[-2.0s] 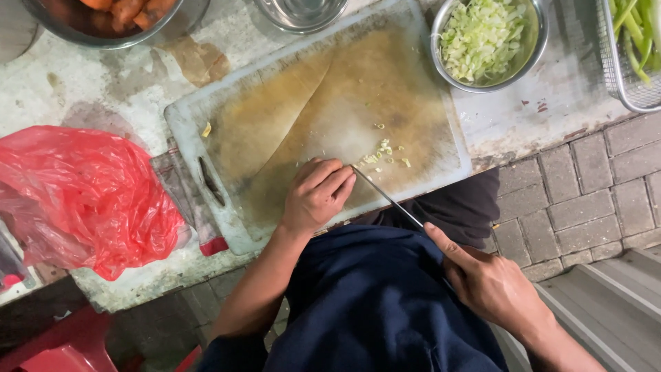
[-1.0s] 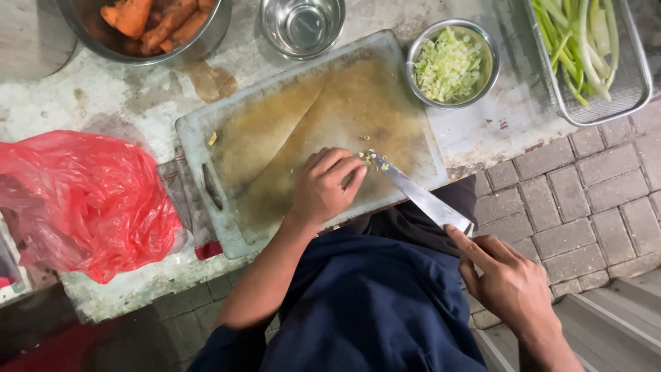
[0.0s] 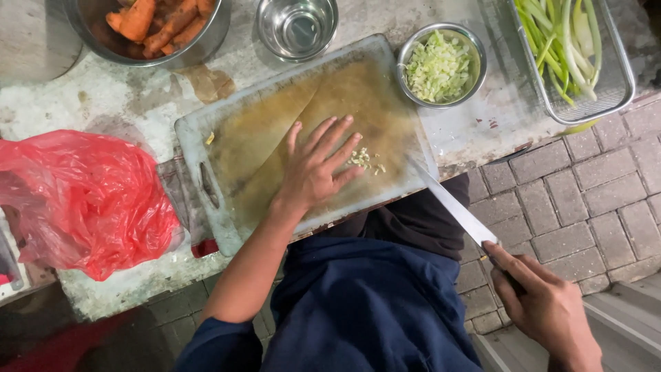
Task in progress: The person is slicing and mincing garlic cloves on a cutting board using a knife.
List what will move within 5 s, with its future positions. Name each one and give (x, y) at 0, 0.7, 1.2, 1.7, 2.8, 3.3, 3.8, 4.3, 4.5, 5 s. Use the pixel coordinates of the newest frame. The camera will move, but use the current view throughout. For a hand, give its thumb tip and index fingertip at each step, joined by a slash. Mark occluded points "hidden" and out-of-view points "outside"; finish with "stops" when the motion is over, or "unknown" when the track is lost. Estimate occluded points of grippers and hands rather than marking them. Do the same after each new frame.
chef's knife with black handle: (463, 217) (393, 183) (375, 189) (433, 171) (440, 158) (446, 151) (437, 155) (463, 163) (478, 189) (458, 226)
left hand: (363, 169)/(358, 136) (396, 131)/(365, 99) (376, 114)/(348, 82) outside outside outside outside (439, 40)/(426, 48) (428, 31)/(447, 44) (576, 12)/(568, 33)
right hand: (496, 274)/(489, 244) (399, 212)/(398, 186) (375, 207)/(378, 176) (432, 235)/(440, 199) (434, 192)/(445, 157) (445, 191)/(453, 157) (437, 193)/(445, 159) (460, 207)/(471, 171) (470, 241)/(482, 208) (460, 269)/(460, 236)

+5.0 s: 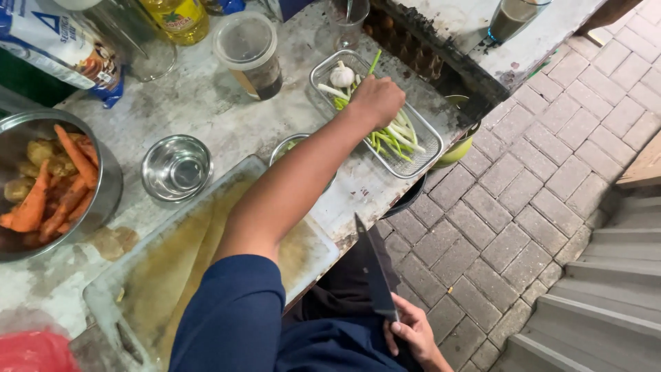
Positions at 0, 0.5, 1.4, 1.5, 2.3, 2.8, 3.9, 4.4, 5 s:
chef's knife with black handle: (378, 284) (368, 275) (289, 249) (272, 253) (279, 288) (294, 301) (306, 310) (282, 293) (306, 304)
green onion stalk: hidden hidden (228, 280) (226, 289) (207, 294) (208, 288) (211, 291) stops
left hand: (384, 99)/(388, 112) (391, 97)/(387, 108) (238, 280)/(245, 268) (236, 283)/(244, 279) (226, 279)/(231, 281) (227, 274)/(231, 276) (233, 276)/(235, 273) (232, 276)/(235, 275) (234, 277)/(235, 278)
right hand: (393, 326)/(385, 292) (388, 309)/(379, 280) (323, 291)/(309, 267) (307, 283)/(291, 269) (324, 324)/(299, 298) (341, 341)/(316, 311) (355, 353)/(331, 321) (328, 333)/(303, 303) (351, 345)/(326, 313)

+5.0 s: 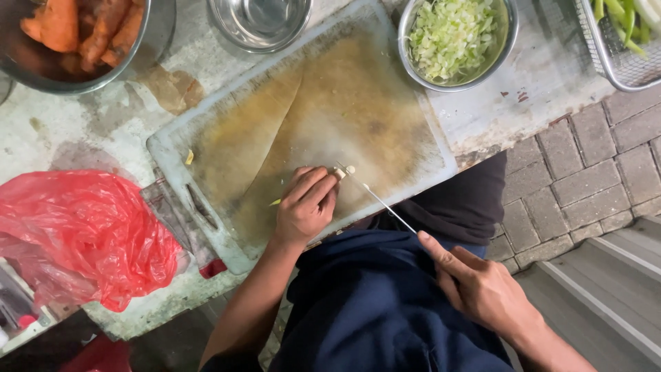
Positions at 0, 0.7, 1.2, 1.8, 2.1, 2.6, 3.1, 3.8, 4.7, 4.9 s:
chef's knife with black handle: (398, 217) (378, 205) (400, 212) (394, 219) (372, 199) (394, 218) (386, 205) (367, 200) (389, 219) (382, 214)
right hand: (443, 272)/(424, 235) (425, 260)/(407, 224) (449, 270)/(430, 232) (444, 273)/(422, 236) (421, 252)/(400, 216) (445, 277)/(424, 237) (434, 261)/(415, 223) (414, 255)/(395, 217) (442, 275)/(420, 237) (431, 268)/(411, 231)

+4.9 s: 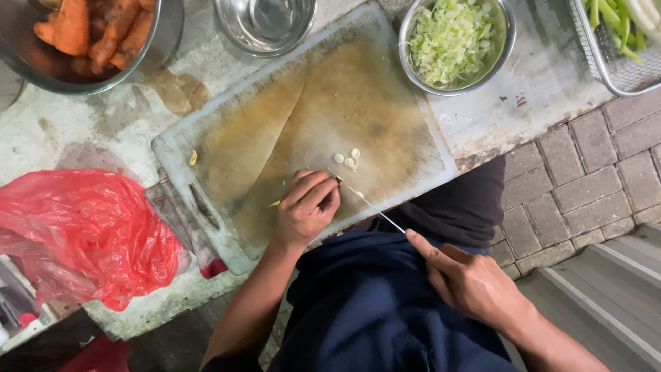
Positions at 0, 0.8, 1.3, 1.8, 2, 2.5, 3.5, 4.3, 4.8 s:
chef's knife with black handle: (382, 215) (384, 218) (367, 203) (394, 207) (383, 218) (361, 199) (385, 219) (383, 198) (382, 217)
right hand: (431, 269)/(411, 232) (433, 270)/(412, 234) (414, 255)/(395, 218) (440, 266)/(422, 226) (431, 271)/(410, 234) (410, 253)/(390, 217) (436, 272)/(414, 235) (431, 255)/(413, 216) (432, 269)/(409, 231)

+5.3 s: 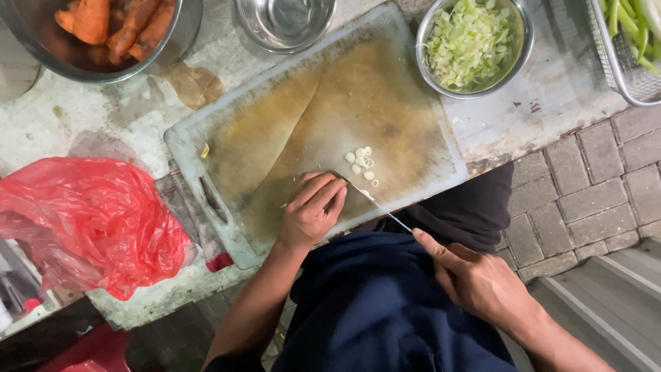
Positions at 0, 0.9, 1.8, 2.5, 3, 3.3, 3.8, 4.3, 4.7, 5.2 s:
chef's knife with black handle: (389, 214) (376, 207) (388, 213) (385, 213) (392, 197) (420, 198) (503, 177) (580, 170) (496, 250) (442, 235)
left hand: (343, 183)/(342, 185) (336, 184)/(340, 184) (332, 184)/(340, 186) (337, 182)/(342, 185) (338, 192)/(340, 185) (366, 203)/(367, 194) (467, 153)/(484, 143) (497, 66)/(505, 39) (397, 115)/(382, 111) (371, 183)/(365, 141)
right hand: (438, 268)/(419, 230) (426, 262)/(405, 222) (439, 265)/(415, 227) (436, 266)/(416, 228) (442, 247)/(420, 215) (456, 239)/(438, 221) (530, 227)/(515, 206) (598, 227)/(592, 199) (521, 295)/(517, 263) (464, 276)/(457, 245)

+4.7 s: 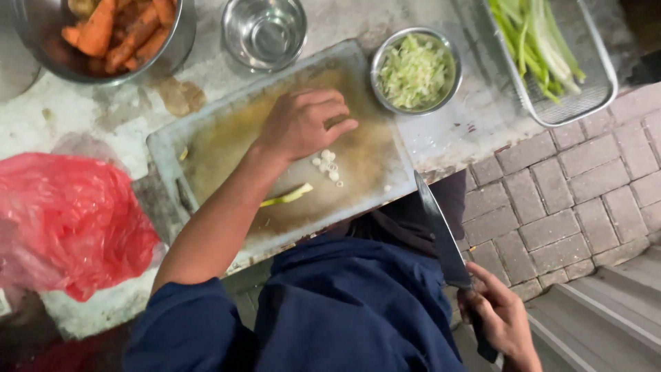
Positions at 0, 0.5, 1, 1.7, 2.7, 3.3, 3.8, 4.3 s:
chef's knife with black handle: (448, 253) (400, 238) (371, 226) (409, 186) (445, 182) (430, 199) (383, 225) (448, 207)
pile of round white onion slices: (328, 165) (334, 169) (339, 167) (391, 98) hidden hidden hidden hidden
left hand: (354, 123)/(341, 119) (336, 188)/(331, 151) (346, 179)/(339, 166) (397, 111)/(390, 90) (419, 69)/(415, 63) (369, 88)/(362, 85) (344, 157)/(345, 162) (404, 74)/(402, 73)
right hand: (470, 293)/(467, 265) (419, 275)/(413, 248) (391, 258)/(382, 232) (421, 228)/(417, 191) (463, 228)/(459, 195) (449, 243)/(443, 215) (406, 256)/(392, 239) (463, 249)/(458, 226)

